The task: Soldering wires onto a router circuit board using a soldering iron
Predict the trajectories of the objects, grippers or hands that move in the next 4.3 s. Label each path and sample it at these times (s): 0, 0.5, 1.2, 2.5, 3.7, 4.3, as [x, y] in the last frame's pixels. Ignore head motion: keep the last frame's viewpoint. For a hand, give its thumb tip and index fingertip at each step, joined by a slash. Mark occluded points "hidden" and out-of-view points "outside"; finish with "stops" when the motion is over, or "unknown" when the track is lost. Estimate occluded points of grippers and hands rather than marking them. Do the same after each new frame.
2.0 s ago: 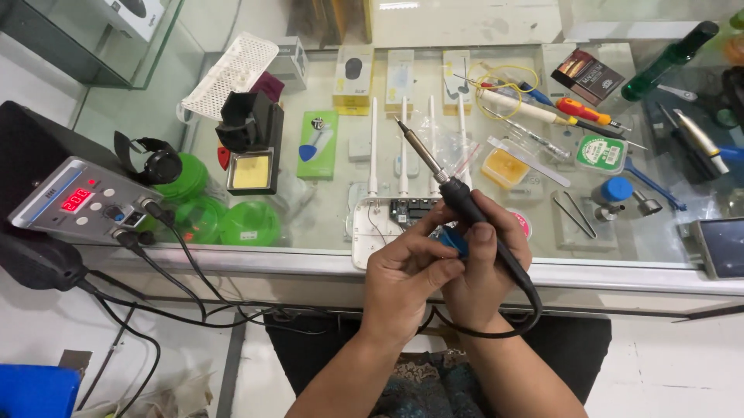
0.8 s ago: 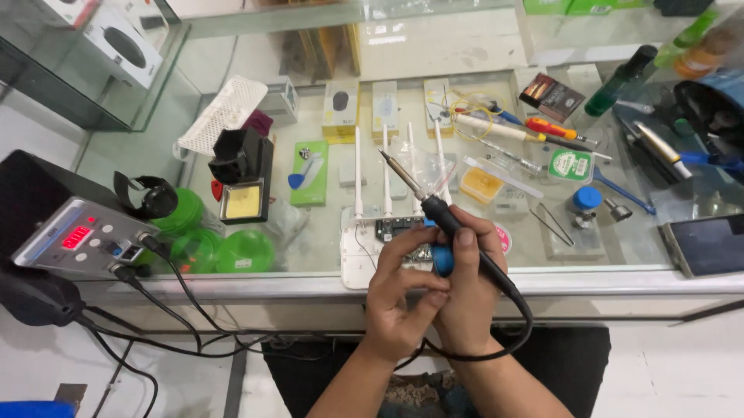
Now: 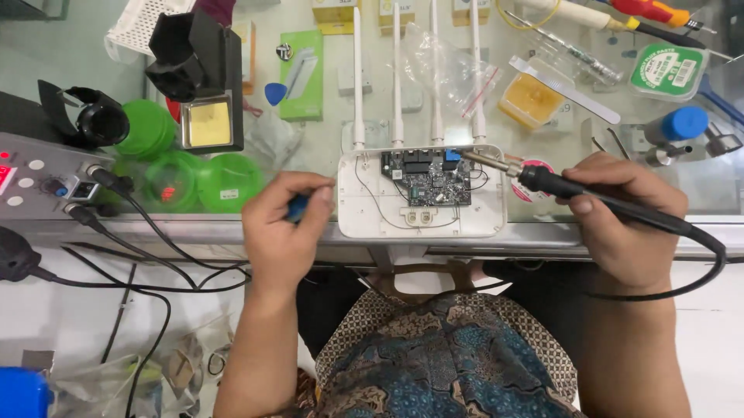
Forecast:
black-handled soldering iron: [567, 189] [565, 201] [556, 190] [549, 192] stops
small blue solder spool: [298, 208] [327, 203] hidden hidden hidden hidden
left hand: [327, 189]/[328, 186] [365, 178]/[366, 177] [396, 187]/[394, 190] [400, 179]/[397, 190] stops
right hand: [576, 195]/[572, 176] [596, 223]/[580, 192] [596, 184]/[563, 177] [578, 191]/[553, 179] stops

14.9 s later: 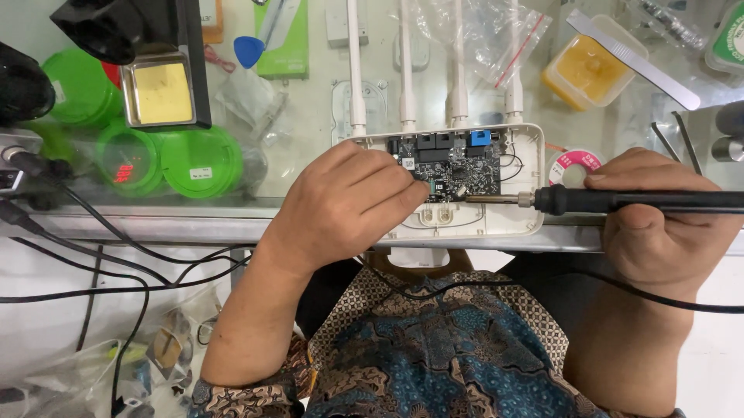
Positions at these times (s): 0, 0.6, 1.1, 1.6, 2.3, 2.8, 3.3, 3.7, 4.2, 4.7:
right hand: [634, 213]/[607, 180] [636, 209]/[607, 181] [629, 211]/[604, 183] [654, 204]/[611, 177] [644, 209]/[608, 184] [646, 213]/[607, 185] [652, 214]/[605, 186] [652, 211]/[607, 184] [654, 217]/[607, 186] [649, 209]/[606, 183]

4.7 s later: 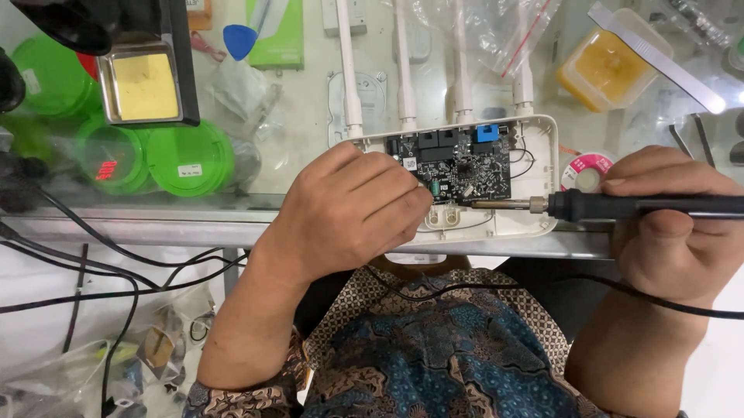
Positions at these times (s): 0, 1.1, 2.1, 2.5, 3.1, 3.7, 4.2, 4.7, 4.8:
black-handled soldering iron: [604, 207] [599, 215] [600, 211] [601, 213] [601, 233] [570, 308] [586, 293] [572, 294] [568, 297]
left hand: [423, 184]/[418, 196] [426, 173]/[420, 194] [421, 174]/[415, 189] [421, 174]/[415, 190] [420, 173]/[410, 188] [408, 159]/[410, 183] stops
right hand: [669, 220]/[619, 188] [651, 233]/[611, 198] [656, 232]/[613, 195] [660, 234]/[616, 196] [634, 268]/[604, 205] [567, 359]/[562, 297] [603, 351]/[594, 281] [574, 346]/[572, 280] [569, 347]/[570, 284]

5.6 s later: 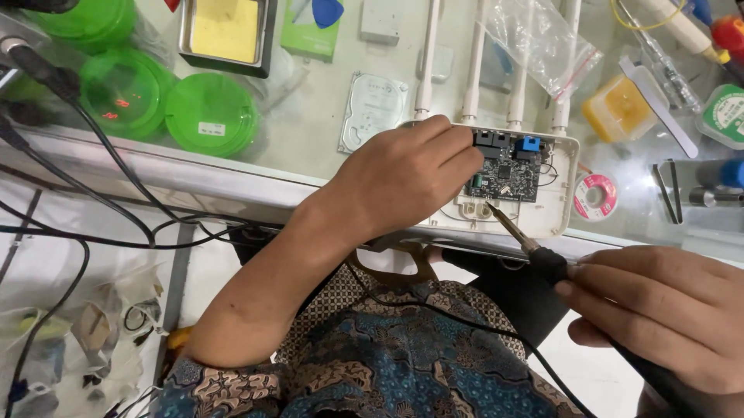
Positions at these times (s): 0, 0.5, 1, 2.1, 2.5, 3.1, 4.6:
black-handled soldering iron: [579, 293] [616, 255] [606, 256] [606, 258] [601, 262] [600, 261] [603, 252]
left hand: [463, 147]/[468, 157] [461, 139]/[460, 163] [463, 138]/[463, 160] [467, 150]/[466, 171] [471, 152]/[471, 166] [470, 151]/[470, 168] [475, 152]/[465, 177]
right hand: [570, 325]/[562, 288] [640, 288]/[627, 251] [631, 290]/[614, 252] [629, 291]/[616, 257] [616, 289]/[606, 261] [616, 287]/[606, 260] [622, 271]/[610, 250]

